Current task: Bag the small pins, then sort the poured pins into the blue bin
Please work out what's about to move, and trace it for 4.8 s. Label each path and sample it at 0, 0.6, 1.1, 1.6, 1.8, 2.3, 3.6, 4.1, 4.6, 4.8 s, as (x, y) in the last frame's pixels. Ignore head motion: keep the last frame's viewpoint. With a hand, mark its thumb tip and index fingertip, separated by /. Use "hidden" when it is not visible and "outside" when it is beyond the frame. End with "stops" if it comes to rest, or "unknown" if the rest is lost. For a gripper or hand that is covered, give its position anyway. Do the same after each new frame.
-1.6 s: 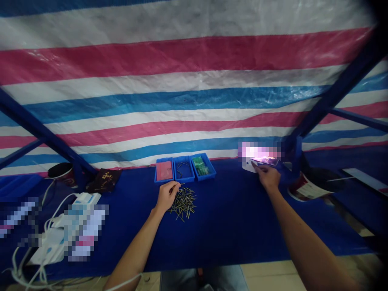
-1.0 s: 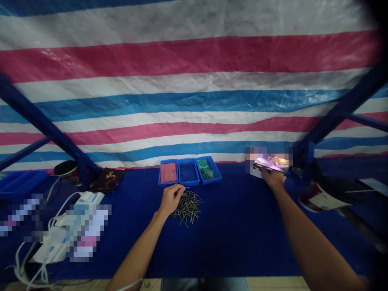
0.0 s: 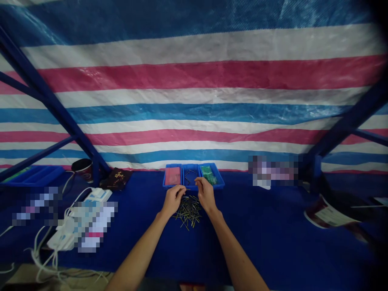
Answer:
small thin metal pin: (186, 188) (188, 191) (190, 193) stops
left hand: (186, 189)/(188, 191) (187, 191)/(189, 194) (189, 193)/(190, 197) (190, 194)/(191, 199) (188, 193)/(188, 199) (188, 192)/(189, 197) (190, 195)/(192, 198) (191, 195)/(194, 197) (190, 194)/(192, 197) (189, 194)/(190, 197)
right hand: (199, 180)/(195, 182) (193, 191)/(189, 190) (194, 194)/(189, 195) (196, 193)/(195, 199) (195, 194)/(192, 194) (194, 195)/(190, 193) (196, 195)/(190, 195) (197, 193)/(196, 201) (196, 192)/(195, 199) (196, 193)/(192, 195)

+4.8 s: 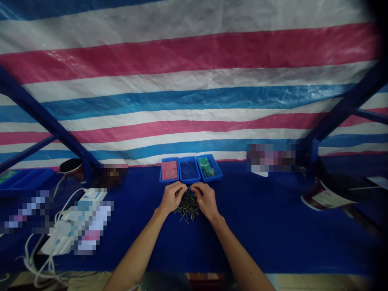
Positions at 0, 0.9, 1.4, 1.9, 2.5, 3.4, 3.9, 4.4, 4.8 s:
small thin metal pin: (189, 188) (189, 188) (199, 169) hidden hidden hidden hidden hidden hidden
left hand: (186, 188)/(188, 191) (188, 189)/(190, 191) (179, 184)/(181, 186) (184, 185)/(184, 187) (185, 186)/(186, 186) (189, 190)/(190, 186) (191, 192)/(192, 191) stops
right hand: (194, 187)/(190, 189) (193, 187)/(190, 191) (201, 170)/(199, 170) (201, 191)/(199, 192) (201, 192)/(199, 194) (197, 188)/(195, 189) (195, 188)/(193, 190) (193, 192)/(189, 191) (194, 191)/(189, 191)

